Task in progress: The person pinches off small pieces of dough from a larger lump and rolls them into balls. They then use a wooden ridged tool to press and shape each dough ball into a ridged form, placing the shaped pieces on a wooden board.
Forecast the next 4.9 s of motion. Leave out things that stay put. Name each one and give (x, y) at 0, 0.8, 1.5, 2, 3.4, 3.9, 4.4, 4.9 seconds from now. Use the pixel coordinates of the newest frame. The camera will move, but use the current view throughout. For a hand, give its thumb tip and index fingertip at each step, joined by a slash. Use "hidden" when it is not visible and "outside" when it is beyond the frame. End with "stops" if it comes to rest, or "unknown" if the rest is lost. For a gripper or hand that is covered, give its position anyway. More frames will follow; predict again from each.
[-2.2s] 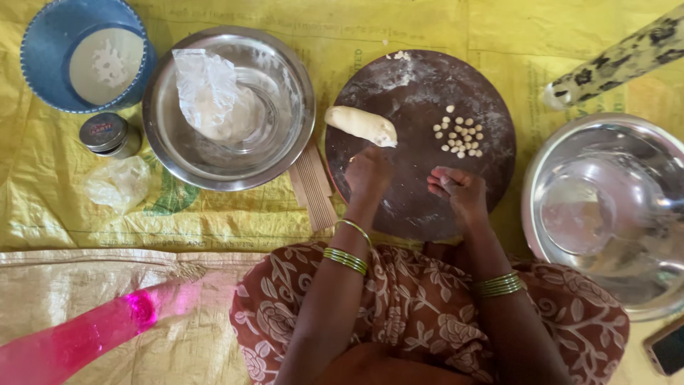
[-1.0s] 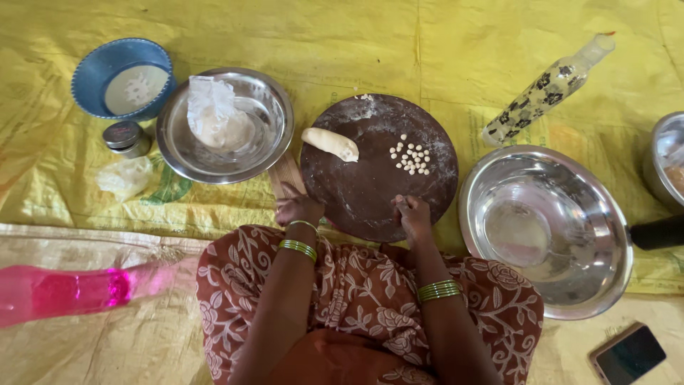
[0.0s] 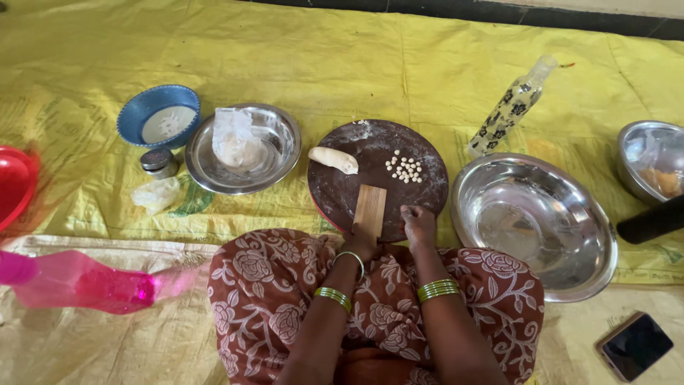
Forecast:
left hand: (380, 243)/(354, 221) (357, 202)/(364, 212) (339, 206)/(353, 217) (337, 209)/(349, 217) (325, 209)/(344, 213) (356, 193)/(361, 198) (369, 201)/(358, 206) (352, 205)/(351, 209)
right hand: (403, 208)/(401, 212) (382, 211)/(378, 207) (379, 212)/(376, 206) (378, 212)/(377, 205) (375, 213)/(375, 205) (374, 207)/(376, 205) (389, 200)/(385, 197) (386, 202)/(385, 198)

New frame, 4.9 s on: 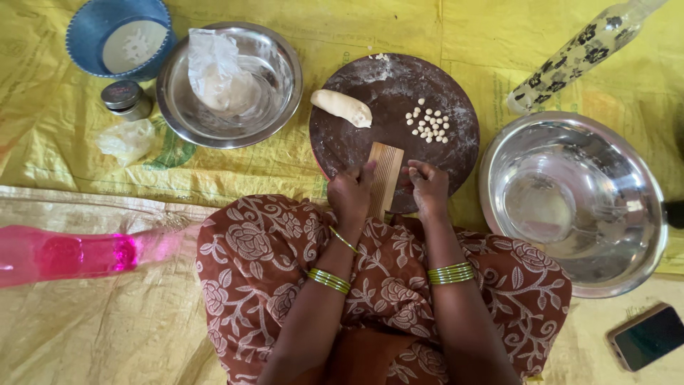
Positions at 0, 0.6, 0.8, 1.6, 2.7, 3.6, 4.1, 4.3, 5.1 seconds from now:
wooden ridged paddle: (383, 178) (383, 178) (378, 177) (404, 153) (372, 159) (370, 155) (376, 183) (380, 181) (386, 171)
small dough ball: hidden hidden (411, 169) (446, 169) hidden (414, 201) (420, 179) (411, 174) (413, 146)
left hand: (370, 170)/(367, 174) (385, 205)/(352, 156) (385, 208)/(340, 178) (382, 192)/(375, 194) (367, 190)/(358, 188) (369, 197)/(361, 198) (372, 205)/(369, 206) (376, 204)/(376, 201) (385, 186)/(383, 187)
right hand: (410, 168)/(408, 162) (416, 166)/(411, 166) (410, 168)/(409, 166) (455, 162)/(441, 168) (422, 176)/(412, 190) (418, 205)/(414, 195) (428, 170)/(417, 178) (416, 170)/(409, 169) (419, 136)/(413, 136)

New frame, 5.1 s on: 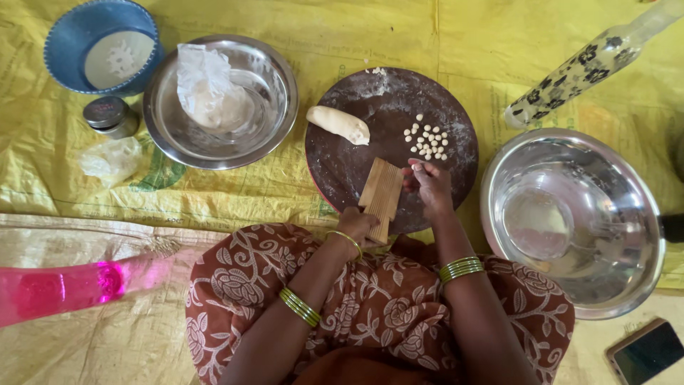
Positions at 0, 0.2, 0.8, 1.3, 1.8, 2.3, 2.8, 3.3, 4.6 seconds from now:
small dough ball: (410, 173) (410, 165) (423, 163) (421, 175) (413, 172) (397, 181) (395, 181) (423, 165) (442, 158)
left hand: (381, 218)/(379, 217) (383, 214)/(385, 212) (387, 212)/(386, 208) (386, 216)/(387, 212) (386, 218)/(386, 216) (382, 220)/(374, 219) (391, 230)/(360, 206) (391, 239)/(354, 192) (384, 241)/(357, 195)
right hand: (416, 163)/(409, 161) (413, 165)/(406, 163) (428, 159)/(417, 166) (422, 179)/(421, 168) (416, 174)/(415, 168) (397, 176)/(397, 176) (394, 180)/(394, 175) (428, 161)/(421, 162) (447, 160)/(444, 154)

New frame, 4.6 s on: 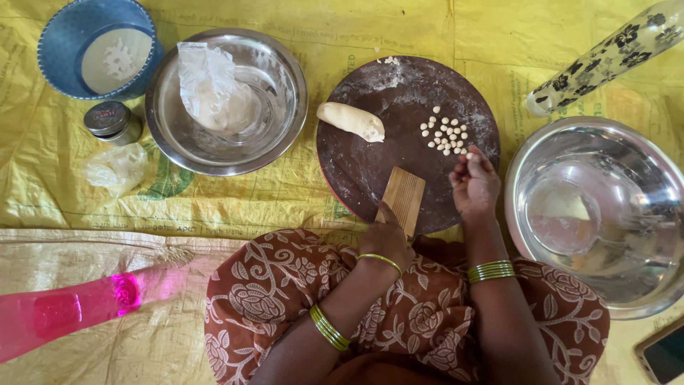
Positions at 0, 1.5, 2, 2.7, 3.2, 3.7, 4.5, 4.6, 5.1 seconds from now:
small dough ball: (469, 156) (408, 198) (406, 197) (407, 192) (411, 182) (410, 181) (412, 147) stops
left hand: (409, 251)/(378, 201) (403, 253)/(376, 207) (399, 251)/(376, 208) (395, 252)/(375, 211) (402, 252)/(376, 212) (403, 254)/(377, 211) (401, 253)/(379, 212) (401, 254)/(379, 212) (408, 255)/(388, 215)
right hand: (474, 159)/(471, 152) (406, 199)/(411, 192) (403, 197)/(412, 172) (405, 192)/(412, 180) (415, 178)/(415, 174) (407, 186)/(416, 174) (428, 157)/(432, 148) (426, 158)/(433, 154) (439, 160)/(441, 154)

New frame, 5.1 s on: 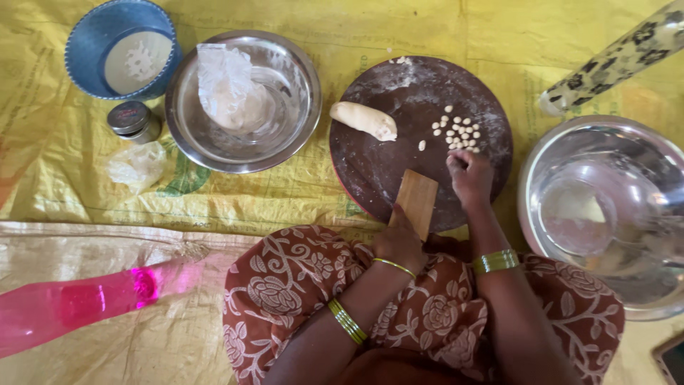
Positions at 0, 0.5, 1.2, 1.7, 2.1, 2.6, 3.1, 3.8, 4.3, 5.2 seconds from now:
small dough ball: (452, 156) (425, 191) (423, 193) (424, 188) (425, 180) (424, 178) (424, 170) (424, 158) stops
small dough ball: (458, 152) (458, 152) (458, 152) (458, 152) (458, 152) (458, 152) (458, 152) (458, 152) (448, 175) (417, 202)
right hand: (449, 158)/(451, 152) (422, 191)/(425, 186) (421, 196)/(430, 185) (421, 188)/(430, 180) (425, 178)/(433, 176) (427, 174)/(431, 173) (428, 169)/(439, 169) (456, 165)/(463, 155) (442, 169)/(446, 162) (416, 205)/(421, 199)

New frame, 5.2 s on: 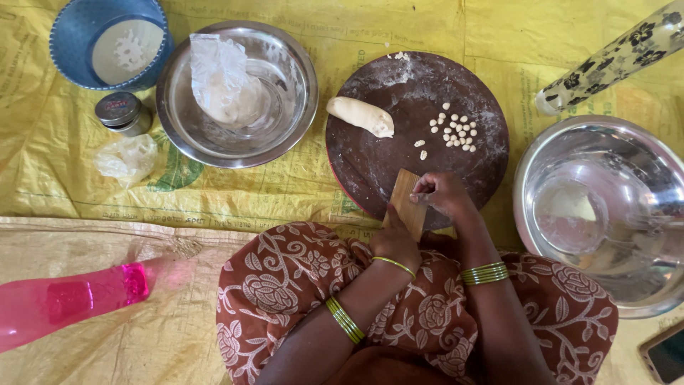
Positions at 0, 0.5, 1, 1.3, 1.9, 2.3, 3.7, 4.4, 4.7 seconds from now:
small dough ball: (414, 197) (413, 193) (416, 185) (419, 180) (419, 178) (430, 158) (425, 140) stops
left hand: (408, 251)/(390, 212) (405, 249)/(388, 213) (406, 251)/(386, 208) (409, 247)/(386, 207) (407, 249)/(386, 209) (407, 250)/(389, 213) (407, 251)/(391, 216) (419, 251)/(389, 201) (425, 254)/(390, 198)
right hand: (412, 200)/(418, 194) (411, 194)/(422, 186) (417, 183)/(423, 179) (421, 174)/(427, 173) (418, 177)/(422, 173) (430, 156)/(432, 156) (443, 160)/(439, 150) (424, 189)/(423, 182) (421, 183)/(424, 178)

